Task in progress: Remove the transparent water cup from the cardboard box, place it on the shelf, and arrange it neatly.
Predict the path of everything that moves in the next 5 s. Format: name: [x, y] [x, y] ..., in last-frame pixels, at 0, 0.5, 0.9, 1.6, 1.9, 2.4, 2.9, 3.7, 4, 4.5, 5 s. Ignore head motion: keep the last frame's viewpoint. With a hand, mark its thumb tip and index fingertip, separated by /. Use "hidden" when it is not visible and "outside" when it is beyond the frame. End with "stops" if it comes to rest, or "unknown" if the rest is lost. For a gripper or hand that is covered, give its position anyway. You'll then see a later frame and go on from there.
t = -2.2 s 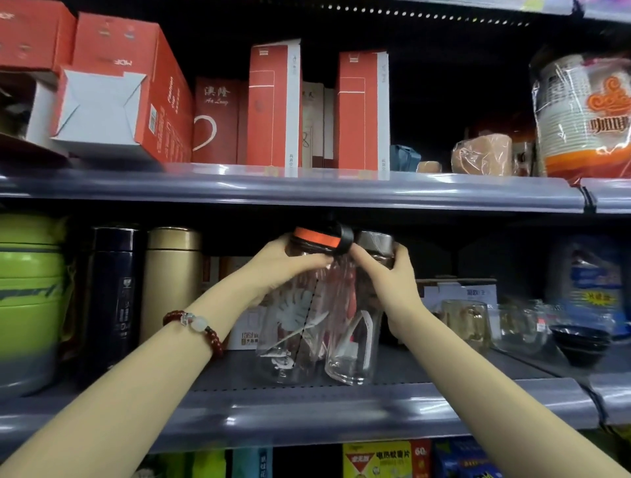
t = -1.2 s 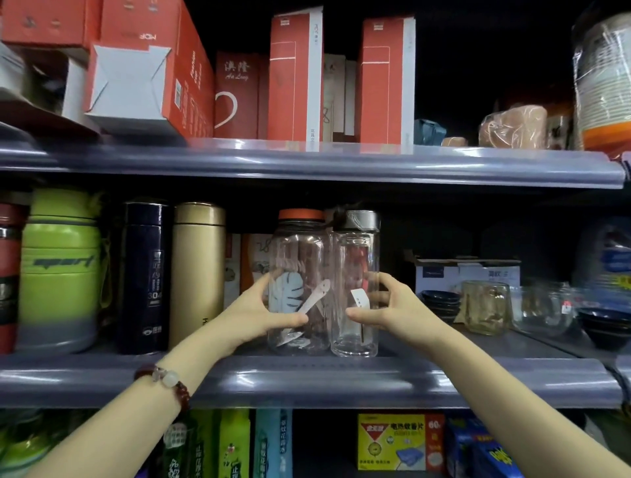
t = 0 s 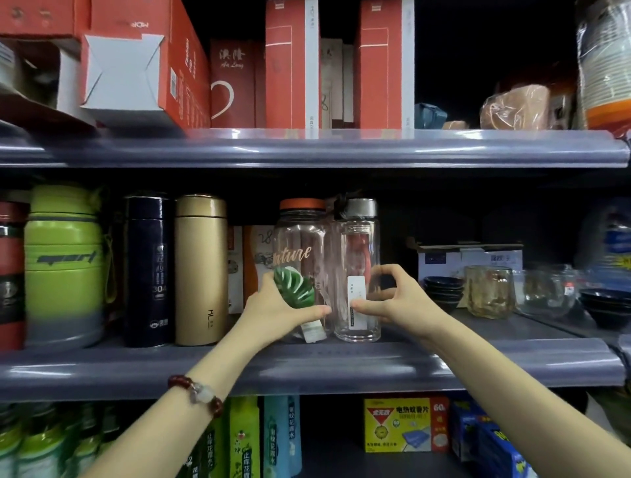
navy thermos: [148, 270] [148, 270] [148, 270] [148, 270] [148, 270] [155, 268] [160, 269] [166, 268] [158, 268] stops
gold thermos: [201, 270] [201, 270] [201, 270] [201, 270] [201, 270] [202, 269] [205, 270] [226, 270] [214, 271] stops
left hand: [331, 307]/[284, 272] [323, 324]/[305, 294] [305, 337]/[299, 309] [117, 291]/[104, 269] [154, 314]/[127, 275] [165, 317]/[151, 287] [162, 328]/[146, 271] [172, 330]/[155, 270] [75, 290]/[54, 248] outside [1, 330]/[2, 293]
right hand: [347, 306]/[365, 274] [346, 309]/[360, 276] [343, 314]/[353, 280] [182, 311]/[221, 267] [177, 322]/[220, 277] [172, 314]/[226, 279] [176, 323]/[220, 283] [193, 330]/[245, 278] [169, 323]/[211, 267] [12, 314]/[95, 277] [18, 318]/[84, 280]

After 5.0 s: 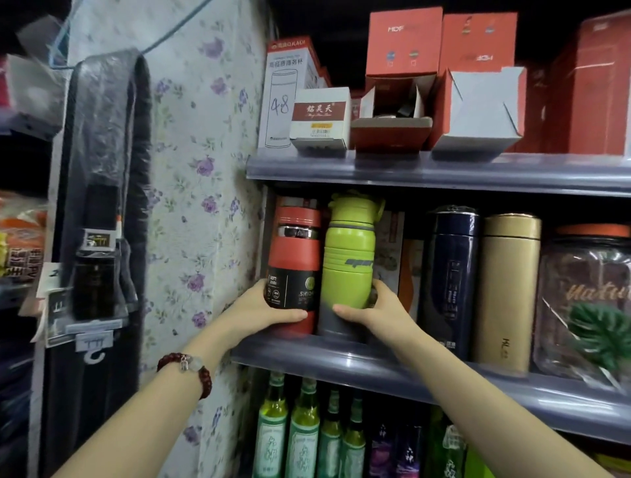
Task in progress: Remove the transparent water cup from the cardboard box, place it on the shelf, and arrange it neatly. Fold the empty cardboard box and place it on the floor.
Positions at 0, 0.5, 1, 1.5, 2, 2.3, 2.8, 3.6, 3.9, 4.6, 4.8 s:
red bottle with black label: [294, 270] [295, 269] [296, 270] [297, 268] [319, 272] [321, 272] [327, 274] [327, 274] hidden hidden hidden
lime green sport bottle: [348, 267] [347, 267] [350, 265] [349, 264] [377, 269] [377, 270] [380, 272] [380, 272] hidden hidden hidden
left hand: [308, 317]/[296, 284] [318, 314]/[288, 273] [302, 320]/[290, 293] [311, 324]/[292, 285] [331, 331]/[312, 290] [331, 332]/[316, 291] [321, 334]/[303, 302] unknown
right hand: [329, 310]/[352, 281] [322, 312]/[355, 278] [315, 308]/[363, 288] [326, 316]/[359, 273] [354, 321]/[385, 278] [354, 321]/[399, 276] [382, 340]/[387, 336] outside unknown

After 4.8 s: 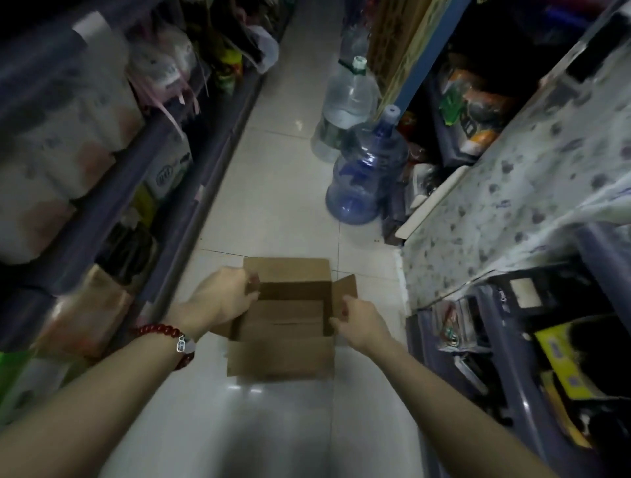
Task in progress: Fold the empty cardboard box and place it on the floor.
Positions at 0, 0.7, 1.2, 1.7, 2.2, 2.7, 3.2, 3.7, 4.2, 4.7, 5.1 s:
brown cardboard box: [284, 318] [284, 318] [284, 320] [286, 321] [287, 315] [287, 317] [284, 332] [282, 329] [281, 326] [283, 313] [287, 308]
left hand: [257, 290]/[257, 286] [246, 297]/[251, 290] [242, 289]/[239, 276] [273, 312]/[268, 295] [272, 313]/[269, 297] [278, 320]/[271, 299] [257, 314]/[259, 300] [261, 319]/[257, 303] [257, 314]/[252, 304] [264, 325]/[253, 299] [255, 308]/[254, 291]
right hand: [331, 315]/[337, 311] [305, 312]/[311, 294] [346, 301]/[358, 281] [307, 300]/[310, 282] [311, 298]/[331, 262] [312, 288]/[330, 259] [315, 321]/[326, 294] [288, 371]/[293, 327] [299, 362]/[301, 321] [300, 304]/[318, 279] [312, 303]/[321, 285]

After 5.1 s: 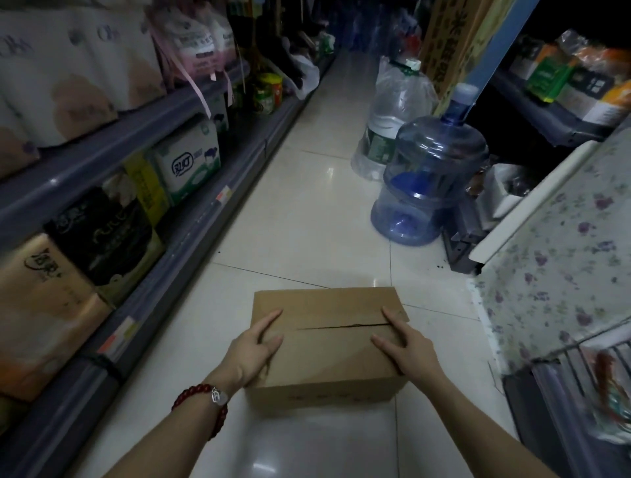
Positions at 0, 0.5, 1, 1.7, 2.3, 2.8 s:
brown cardboard box: [327, 345] outside hidden outside outside [327, 95]
left hand: [282, 335]/[281, 308] outside unknown
right hand: [372, 335]/[382, 307] outside unknown

